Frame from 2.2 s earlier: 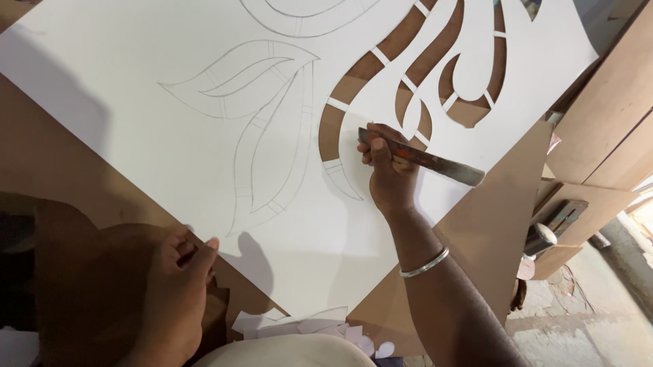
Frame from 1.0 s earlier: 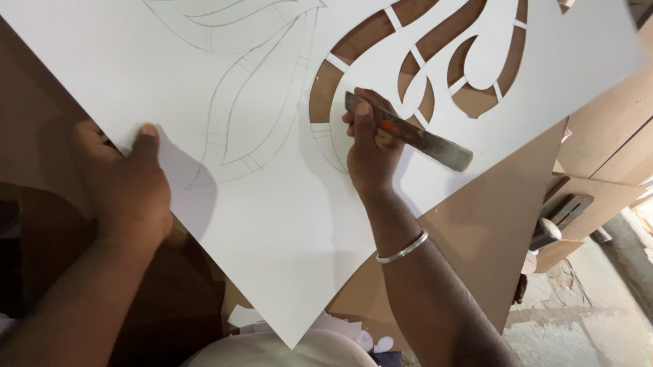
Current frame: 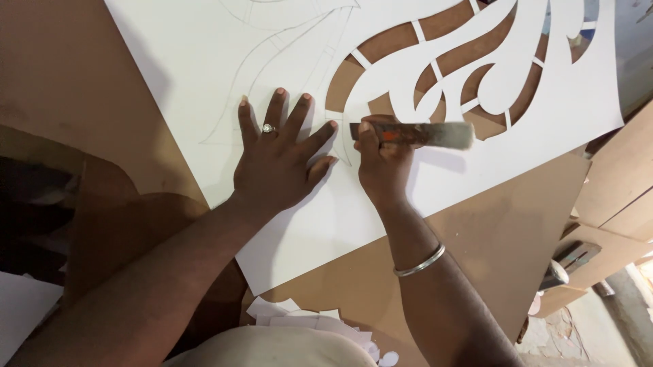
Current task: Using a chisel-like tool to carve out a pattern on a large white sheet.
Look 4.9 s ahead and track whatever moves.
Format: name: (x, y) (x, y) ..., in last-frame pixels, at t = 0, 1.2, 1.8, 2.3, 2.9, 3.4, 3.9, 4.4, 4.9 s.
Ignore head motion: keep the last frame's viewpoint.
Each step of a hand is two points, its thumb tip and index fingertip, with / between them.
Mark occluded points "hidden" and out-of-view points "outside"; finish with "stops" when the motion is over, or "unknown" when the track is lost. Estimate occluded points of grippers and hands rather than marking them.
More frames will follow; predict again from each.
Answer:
flat metal chisel with orange mark: (412, 135) (397, 90) (394, 94) (391, 100) (386, 108) (378, 113) (378, 114) (392, 101) (388, 98)
left hand: (335, 161)/(332, 124) (331, 166)/(322, 121) (333, 166)/(323, 121) (333, 167)/(322, 121) (335, 169)/(324, 123) (335, 168)/(323, 123) (335, 168)/(322, 122) (327, 160)/(313, 116) (320, 156)/(308, 116)
right hand: (366, 124)/(363, 123) (355, 107)/(353, 120) (353, 117)/(351, 125) (351, 129)/(355, 142) (353, 143)/(361, 149) (355, 152)/(366, 158) (356, 161)/(363, 163) (344, 116)/(341, 121) (341, 112)/(339, 117)

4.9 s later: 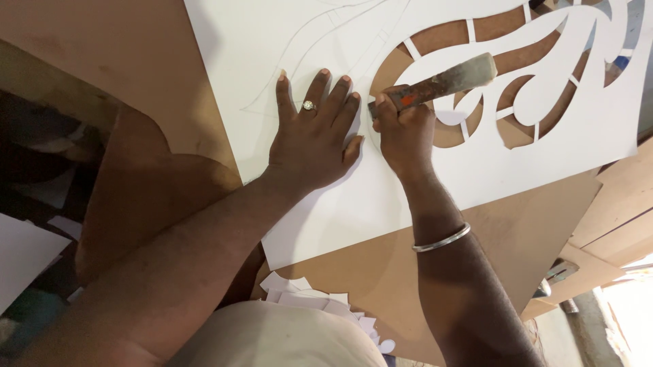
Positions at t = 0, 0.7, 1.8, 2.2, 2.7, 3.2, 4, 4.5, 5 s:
flat metal chisel with orange mark: (433, 89) (424, 75) (406, 89) (404, 95) (398, 106) (389, 115) (439, 134) (456, 139) (446, 121)
right hand: (383, 96)/(378, 101) (376, 95)/(374, 107) (375, 129)/(380, 133) (377, 138)/(382, 140) (379, 145)/(383, 143) (383, 152)/(389, 149) (388, 134)/(386, 139) (399, 128)/(401, 126) (395, 121)/(393, 128)

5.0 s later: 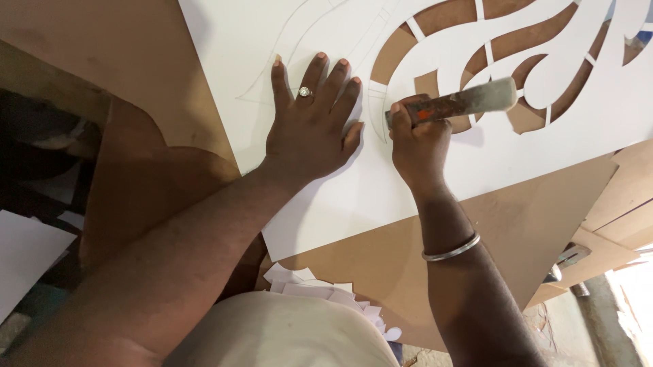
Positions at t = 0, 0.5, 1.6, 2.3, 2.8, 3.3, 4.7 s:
flat metal chisel with orange mark: (451, 105) (448, 97) (446, 65) (441, 93) (445, 92) (441, 76) (387, 99)
right hand: (397, 106)/(395, 114) (391, 111)/(390, 115) (399, 91)/(394, 98) (389, 134)/(397, 140) (385, 101)/(385, 106) (382, 82)/(380, 90) (382, 138)/(391, 139)

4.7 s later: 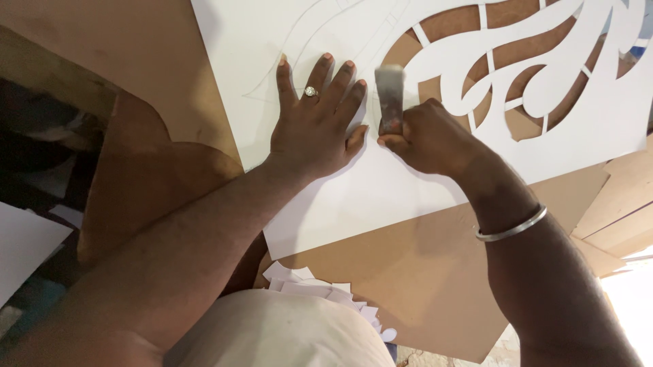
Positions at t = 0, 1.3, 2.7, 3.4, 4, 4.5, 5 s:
flat metal chisel with orange mark: (390, 102) (470, 137) (467, 140) (471, 147) (466, 177) (464, 145) (467, 106)
large white stencil sheet: (406, 69) (406, 69) (406, 69) (406, 69) (408, 71) (396, 115) (385, 97)
left hand: (361, 128)/(358, 84) (370, 102)/(387, 78) (384, 141)/(395, 121) (256, 177)/(232, 155) (237, 115)/(218, 99) (254, 110)/(248, 93) (360, 149)/(353, 104)
right hand: (383, 141)/(392, 141) (414, 127)/(411, 123) (414, 126)/(409, 124) (419, 125)/(416, 124) (420, 147)/(421, 138) (410, 125)/(412, 121) (409, 96)/(406, 99)

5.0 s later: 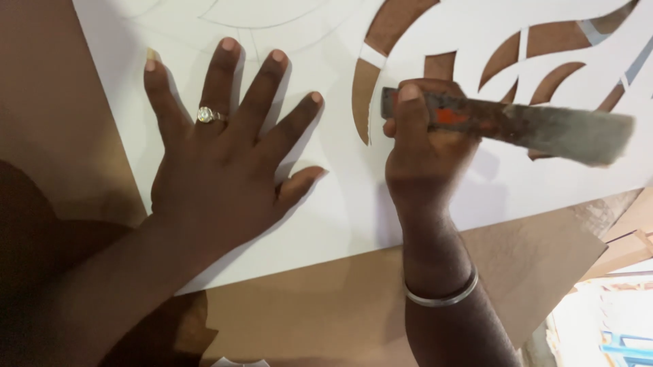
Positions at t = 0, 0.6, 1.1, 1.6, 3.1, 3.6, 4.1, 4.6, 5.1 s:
flat metal chisel with orange mark: (505, 122) (497, 87) (489, 60) (490, 72) (493, 102) (505, 134) (502, 162) (485, 138) (479, 127)
large white stencil sheet: (367, 87) (339, 72) stops
left hand: (321, 174)/(314, 97) (321, 177)/(316, 102) (323, 179)/(316, 103) (325, 181)/(318, 106) (328, 184)/(321, 97) (327, 181)/(320, 98) (359, 193)/(372, 130) (352, 198)/(357, 154) (353, 199)/(360, 150)
right hand: (408, 91)/(402, 95) (417, 68)/(408, 73) (411, 63)/(405, 75) (410, 76)/(404, 85) (387, 123)/(386, 133) (390, 145)/(390, 147) (414, 132)/(410, 131) (397, 126)/(395, 124) (392, 121)/(389, 124)

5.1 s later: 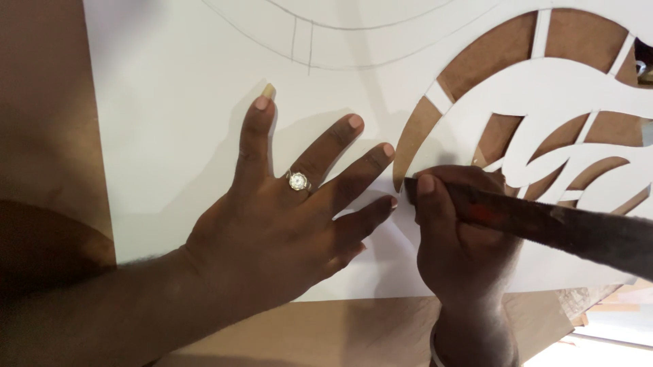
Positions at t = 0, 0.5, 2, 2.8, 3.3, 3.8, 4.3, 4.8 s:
flat metal chisel with orange mark: (529, 220) (526, 225) (517, 186) (512, 189) (520, 189) (520, 216) (527, 221) (537, 226)
left hand: (361, 254)/(383, 199) (361, 262)/(385, 199) (362, 244)/(371, 204) (357, 254)/(382, 204) (359, 253)/(379, 204) (363, 250)/(372, 185) (399, 211)/(385, 191) (398, 195)/(385, 185)
right hand: (427, 178)/(422, 179) (421, 190)/(419, 193) (409, 174)/(409, 190) (401, 180)/(408, 188) (408, 195)/(418, 191) (414, 202)/(415, 200) (437, 201)/(432, 192) (462, 205)/(450, 189)

